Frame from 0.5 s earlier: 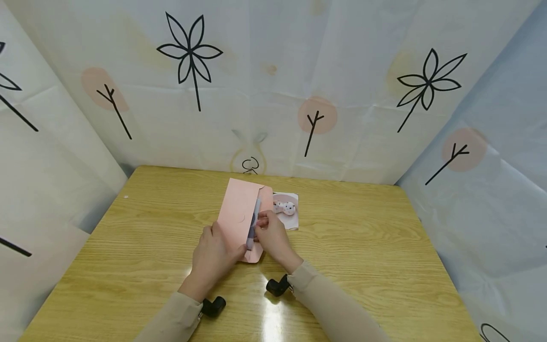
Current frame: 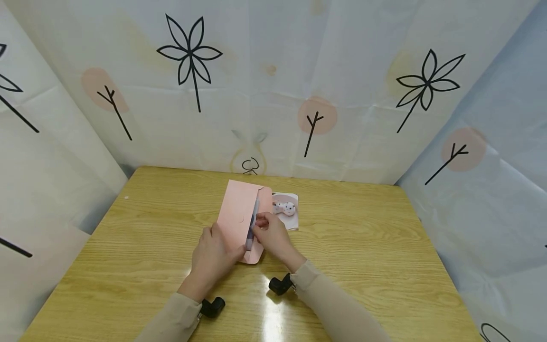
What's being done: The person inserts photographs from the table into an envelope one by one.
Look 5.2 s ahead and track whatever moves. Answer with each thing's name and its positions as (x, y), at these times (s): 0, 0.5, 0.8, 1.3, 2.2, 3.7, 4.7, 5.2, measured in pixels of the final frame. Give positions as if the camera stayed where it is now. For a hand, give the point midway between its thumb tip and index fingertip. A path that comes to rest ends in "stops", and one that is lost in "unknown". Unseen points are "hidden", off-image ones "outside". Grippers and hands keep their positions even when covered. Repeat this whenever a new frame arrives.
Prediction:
pale pink photograph with white figures: (285, 210) (285, 210) (282, 210) (282, 211) (284, 211) (294, 198) (273, 202) (265, 211)
right hand: (253, 222) (279, 209) (291, 206) (291, 211) (292, 213) (310, 197) (288, 202) (278, 213)

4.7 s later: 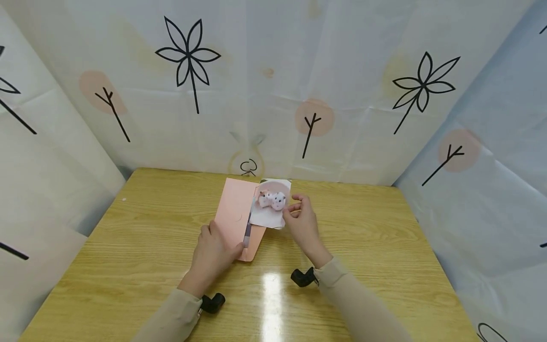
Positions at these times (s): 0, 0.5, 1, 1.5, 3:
pale pink photograph with white figures: (271, 203) (263, 212) (258, 220) (257, 218) (252, 222)
right hand: (286, 204) (276, 214) (269, 222) (264, 215) (251, 224)

